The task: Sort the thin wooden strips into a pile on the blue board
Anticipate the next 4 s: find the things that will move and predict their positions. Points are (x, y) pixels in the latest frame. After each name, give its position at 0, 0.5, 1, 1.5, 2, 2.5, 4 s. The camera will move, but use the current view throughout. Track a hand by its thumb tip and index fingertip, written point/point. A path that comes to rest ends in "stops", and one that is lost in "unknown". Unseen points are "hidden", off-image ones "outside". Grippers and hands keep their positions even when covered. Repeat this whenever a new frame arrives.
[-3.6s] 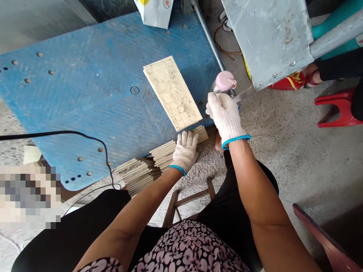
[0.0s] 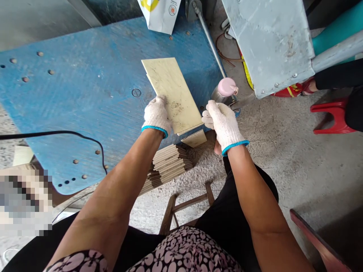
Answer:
left hand: (162, 94)/(165, 96) (168, 101)/(169, 105) (168, 101)/(160, 106) (170, 106)/(159, 109) (172, 110)/(160, 122) (186, 148)/(181, 141) (173, 179)/(174, 176)
right hand: (209, 100)/(207, 109) (209, 100)/(207, 110) (209, 101)/(207, 109) (209, 101)/(207, 110) (210, 100)/(208, 109) (211, 100)/(209, 108) (198, 122)/(200, 119)

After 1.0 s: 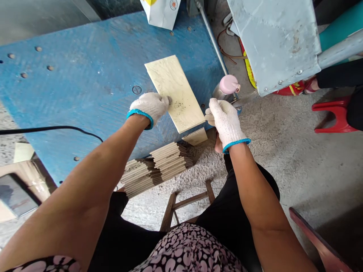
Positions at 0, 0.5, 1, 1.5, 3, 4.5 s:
thin pale wooden strip: hidden hidden hidden hidden (188, 167) (183, 93)
left hand: (170, 98)/(162, 103) (172, 103)/(160, 106) (174, 107)/(162, 119) (187, 146)/(182, 139) (175, 176)/(176, 174) (139, 187)/(143, 178)
right hand: (212, 98)/(208, 107) (212, 98)/(208, 107) (212, 97)/(209, 107) (213, 98)/(211, 105) (200, 119)/(202, 117) (170, 105)/(189, 79)

